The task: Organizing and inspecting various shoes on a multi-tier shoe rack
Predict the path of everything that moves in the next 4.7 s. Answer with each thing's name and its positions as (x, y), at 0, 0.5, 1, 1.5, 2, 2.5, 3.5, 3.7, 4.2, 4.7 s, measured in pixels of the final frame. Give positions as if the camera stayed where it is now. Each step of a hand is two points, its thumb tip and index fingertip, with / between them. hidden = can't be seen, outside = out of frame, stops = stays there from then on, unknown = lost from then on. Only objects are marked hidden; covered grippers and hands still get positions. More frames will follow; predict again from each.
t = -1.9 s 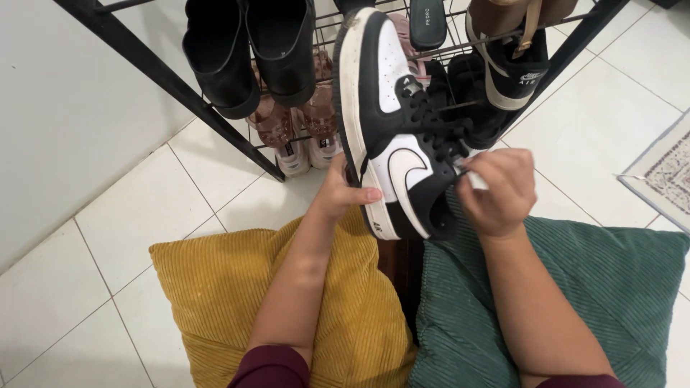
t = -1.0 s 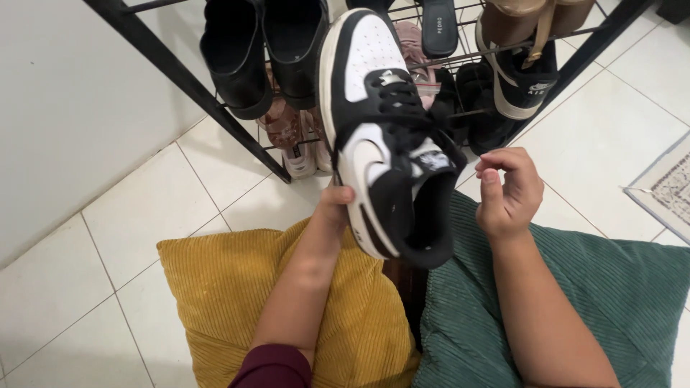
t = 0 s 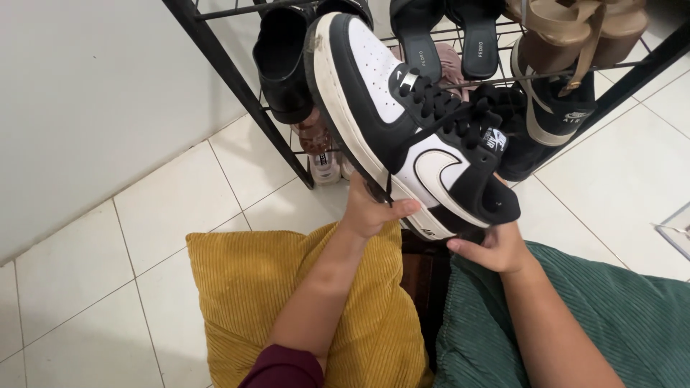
black and white Nike sneaker: (410, 135) (425, 138) (420, 141) (401, 137) (362, 19) outside outside stops
left hand: (421, 210)/(406, 156) (435, 219)/(420, 164) (427, 215)/(406, 153) (396, 203)/(388, 151) (308, 145)/(323, 122) (308, 149)/(307, 135) (334, 149)/(330, 141) (359, 152)/(352, 142) (375, 155)/(373, 148) (377, 155)/(376, 147)
right hand: (448, 241)/(470, 173) (449, 240)/(465, 187) (444, 239)/(464, 185) (458, 238)/(485, 200) (418, 161)/(464, 102) outside (365, 83)/(370, 72) (486, 117)/(486, 111) (560, 142)/(594, 123) (533, 131)/(594, 85)

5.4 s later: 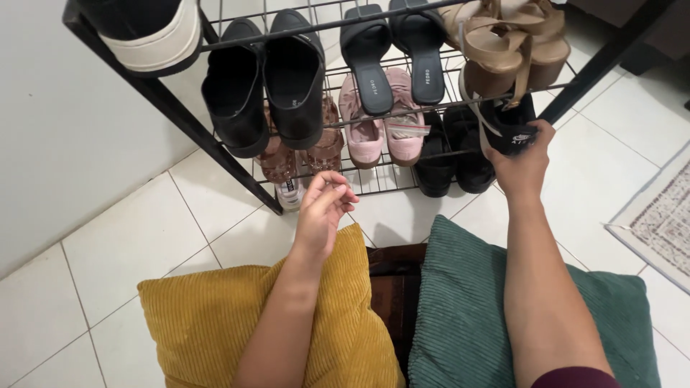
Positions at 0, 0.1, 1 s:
black and white Nike sneaker: (502, 116) (504, 123) (475, 136)
left hand: (341, 187)/(341, 180) (342, 187)/(342, 181) (361, 193)/(360, 187)
right hand: (488, 153)/(531, 126) (488, 160)/(533, 132) (476, 164)/(486, 147)

